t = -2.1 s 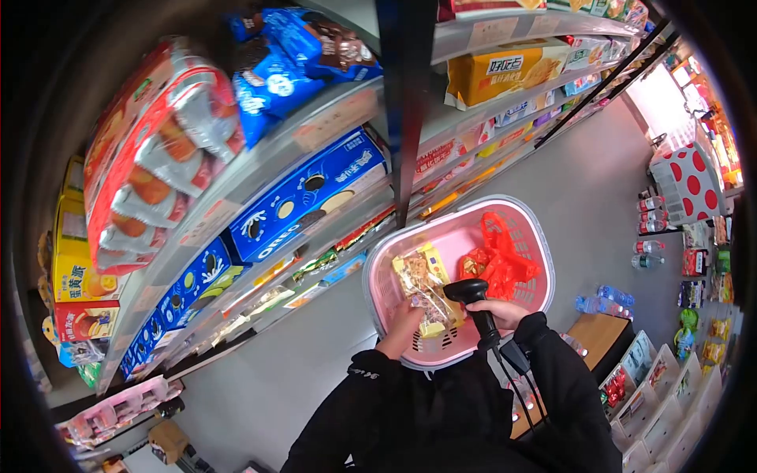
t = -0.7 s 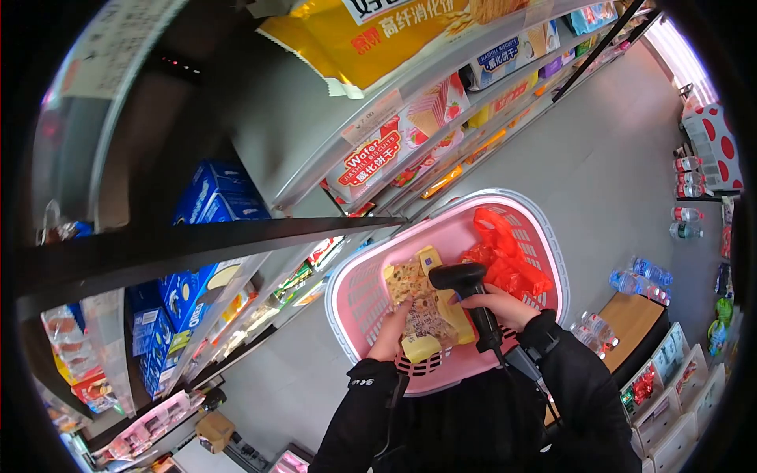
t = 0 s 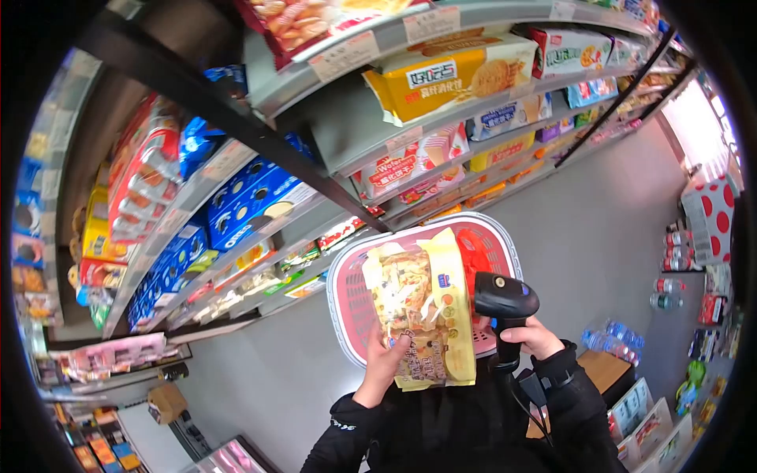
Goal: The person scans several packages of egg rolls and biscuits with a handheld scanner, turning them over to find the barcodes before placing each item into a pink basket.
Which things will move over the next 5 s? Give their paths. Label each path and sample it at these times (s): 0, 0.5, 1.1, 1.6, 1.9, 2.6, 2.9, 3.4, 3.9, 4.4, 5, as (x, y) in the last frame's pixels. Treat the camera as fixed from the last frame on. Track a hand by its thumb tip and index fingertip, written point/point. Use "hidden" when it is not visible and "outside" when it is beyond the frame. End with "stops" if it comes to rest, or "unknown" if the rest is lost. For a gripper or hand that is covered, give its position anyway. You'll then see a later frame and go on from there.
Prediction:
black handheld barcode scanner: (506, 303) (482, 361) (364, 407) (313, 432) (286, 423) (295, 435) (281, 435) (273, 425) (267, 417) (266, 419) (274, 419)
yellow bag of pastries: (421, 311) (396, 333) (297, 369) (300, 366) (312, 375) (311, 377) (308, 376) (306, 375) (294, 377) (303, 372) (296, 378)
left hand: (408, 336)/(395, 311) (334, 318)/(371, 305) (252, 348)/(286, 333) (260, 346)/(289, 337) (271, 347)/(299, 341) (274, 346)/(302, 341) (269, 348)/(298, 344) (265, 349)/(292, 347) (257, 350)/(285, 348) (264, 346)/(293, 344) (260, 351)/(287, 347)
right hand: (504, 339)/(485, 317) (471, 402)/(450, 357) (363, 454)/(352, 413) (337, 465)/(323, 435) (309, 460)/(299, 429) (315, 472)/(307, 443) (301, 470)/(292, 442) (289, 460)/(283, 432) (284, 452)/(272, 415) (283, 454)/(270, 415) (290, 452)/(274, 412)

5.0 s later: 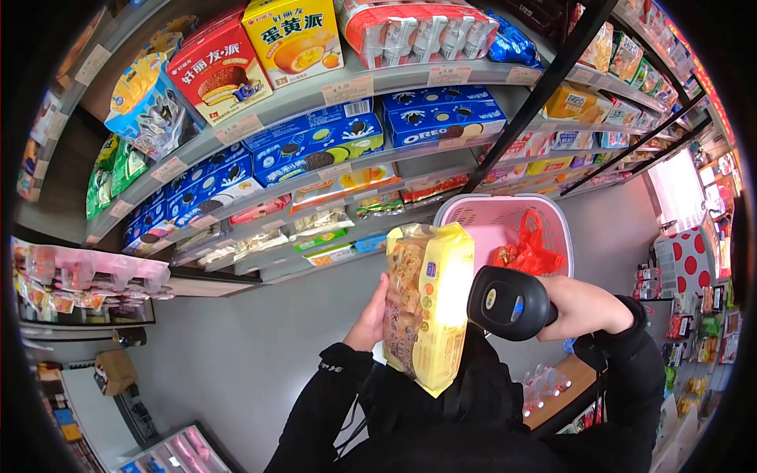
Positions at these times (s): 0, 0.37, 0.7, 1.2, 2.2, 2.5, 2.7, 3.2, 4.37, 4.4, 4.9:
black handheld barcode scanner: (510, 304) (515, 313) (519, 312) (519, 321) (538, 336) (499, 337) (461, 323) (384, 285) (413, 250) (412, 249) (414, 242)
yellow bag of pastries: (427, 306) (438, 312) (439, 317) (439, 319) (459, 340) (437, 343) (409, 338) (327, 289) (391, 232) stops
left hand: (385, 274)/(415, 273) (396, 277)/(425, 280) (401, 279)/(430, 282) (400, 280)/(430, 284) (413, 323)/(436, 317) (393, 328)/(410, 321) (373, 324)/(373, 312) (314, 274)/(316, 265) (381, 237)/(376, 226) (382, 237)/(376, 225) (389, 231)/(384, 217)
right hand: (540, 332)/(513, 295) (545, 340)/(519, 305) (548, 339)/(520, 304) (549, 347)/(524, 312) (539, 369)/(524, 331) (504, 371)/(486, 347) (463, 357)/(451, 338) (379, 301)/(371, 297) (412, 254)/(405, 253) (412, 254)/(404, 252) (415, 246)/(407, 244)

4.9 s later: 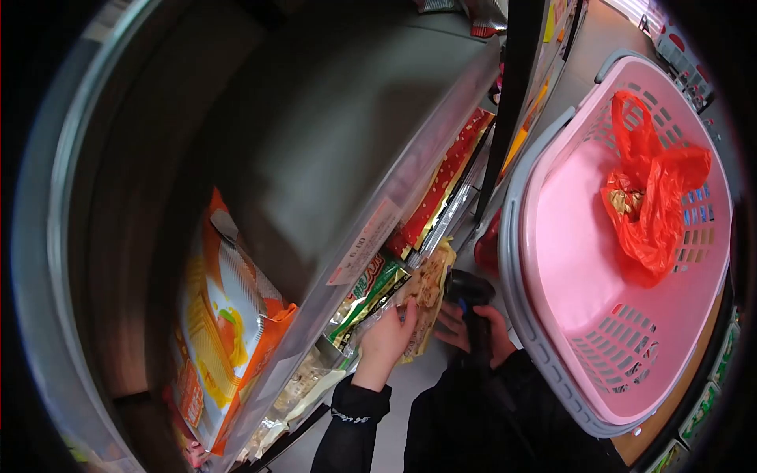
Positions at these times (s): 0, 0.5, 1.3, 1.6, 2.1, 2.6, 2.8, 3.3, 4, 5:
black handheld barcode scanner: (471, 298) (480, 279) (466, 284) (452, 284) (452, 294) (467, 380) (483, 437) hidden hidden hidden
yellow bag of pastries: (423, 302) (427, 287) (412, 300) (396, 311) (401, 301) (408, 288) (408, 288) hidden hidden hidden
left hand: (416, 305)/(392, 285) (407, 282)/(401, 269) (381, 315)/(374, 306) (370, 320)/(357, 310) (366, 326)/(352, 314) (418, 396)/(397, 372) (428, 456)/(424, 434) outside outside unknown
right hand: (478, 304)/(462, 312) (343, 280)/(330, 283) (473, 286)/(446, 280) (456, 294)/(441, 300) (459, 304)/(441, 312) (468, 395)/(457, 400) (485, 459)/(468, 460) unknown

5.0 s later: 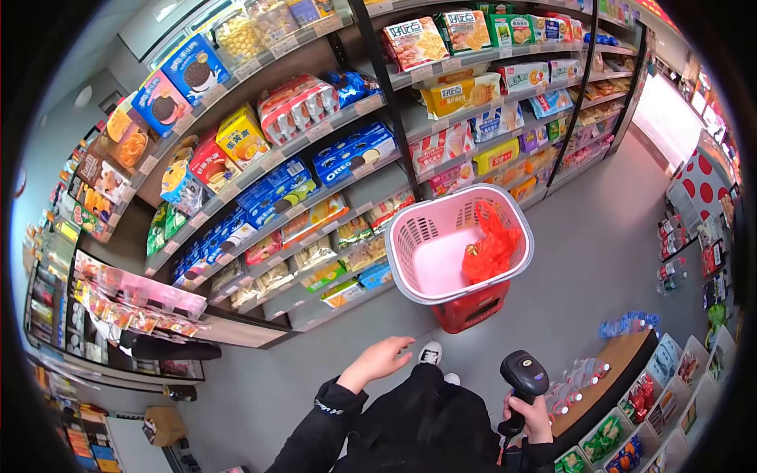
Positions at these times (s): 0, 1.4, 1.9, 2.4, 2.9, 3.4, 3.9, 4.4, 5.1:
black handheld barcode scanner: (524, 380) (589, 197) (586, 209) (577, 216) (577, 164) (566, 110) (508, 35) (470, 40) (470, 36)
dark red and white biscuit pack: (414, 44) (414, 44) (414, 44) (414, 44) (414, 44) (414, 44) (414, 44) (412, 40) (421, 25)
left hand: (410, 356)/(413, 341) (502, 243)/(496, 239) (514, 265)/(505, 258) (489, 316)/(479, 309) (503, 248)/(494, 243) (521, 176)/(513, 175) (434, 63)/(412, 55) (406, 48)/(385, 53) (412, 35)/(394, 34)
right hand: (510, 400)/(510, 396) (594, 208)/(589, 211) (592, 222)/(584, 221) (586, 233)/(584, 235) (588, 180)/(583, 180) (577, 119)/(567, 119) (524, 46)/(509, 44) (486, 49)/(469, 46) (488, 45)/(472, 43)

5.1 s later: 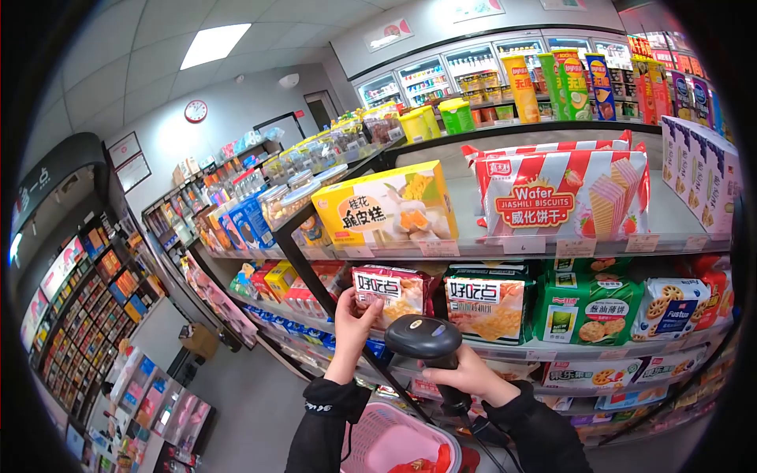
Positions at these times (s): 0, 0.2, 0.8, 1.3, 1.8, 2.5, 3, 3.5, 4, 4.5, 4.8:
black handheld barcode scanner: (426, 344) (428, 379) (411, 471) outside outside outside outside outside outside outside outside
dark red and white biscuit pack: (389, 296) (382, 330) (379, 425) (290, 465) outside outside outside outside outside outside outside
left hand: (380, 301)/(367, 289) (373, 336)/(352, 315) (355, 413)/(370, 410) (292, 451)/(314, 461) (275, 467)/outside outside outside outside outside (318, 467)/(334, 472) outside/(344, 472)
right hand: (425, 374)/(421, 354) (429, 414)/(426, 366) outside/(404, 456) outside outside outside outside outside outside outside outside

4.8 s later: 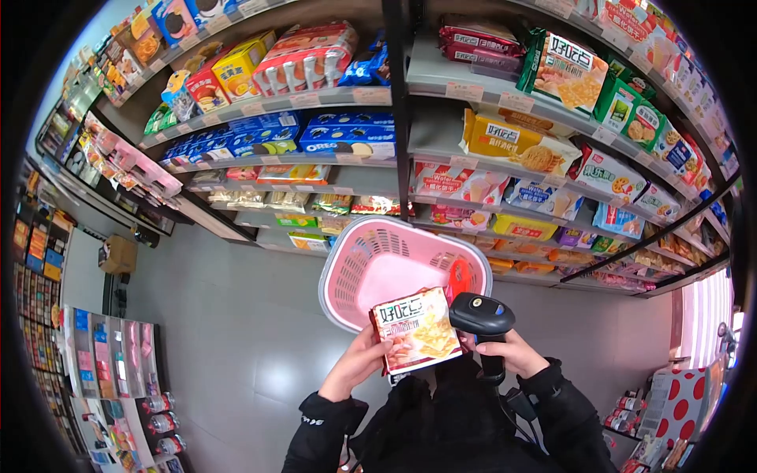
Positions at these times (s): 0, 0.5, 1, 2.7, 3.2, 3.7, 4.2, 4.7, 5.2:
black handheld barcode scanner: (483, 320) (488, 293) (441, 239) (460, 256) (532, 246) (594, 258) (593, 265) (590, 263) (594, 217)
dark red and white biscuit pack: (416, 331) (450, 316) (403, 277) (391, 278) stops
dark red and white biscuit pack: (480, 34) (480, 34) (480, 34) (480, 34) (480, 34) (483, 36) (481, 33) (478, 36) (500, 57)
left hand: (390, 339)/(394, 321) (441, 322)/(438, 316) (389, 285)/(390, 284) (397, 292)/(401, 287) (488, 80)/(478, 66) (468, 16)/(451, 31) (451, 16)/(449, 20) (455, 40)/(411, 27) (485, 89)/(455, 67)
right hand: (477, 351)/(469, 333) (500, 310)/(486, 300) (447, 249)/(437, 253) (467, 272)/(462, 275) (541, 277)/(526, 256) (598, 286)/(594, 285) (596, 293)/(595, 295) (596, 292)/(586, 281) (599, 249)/(586, 227)

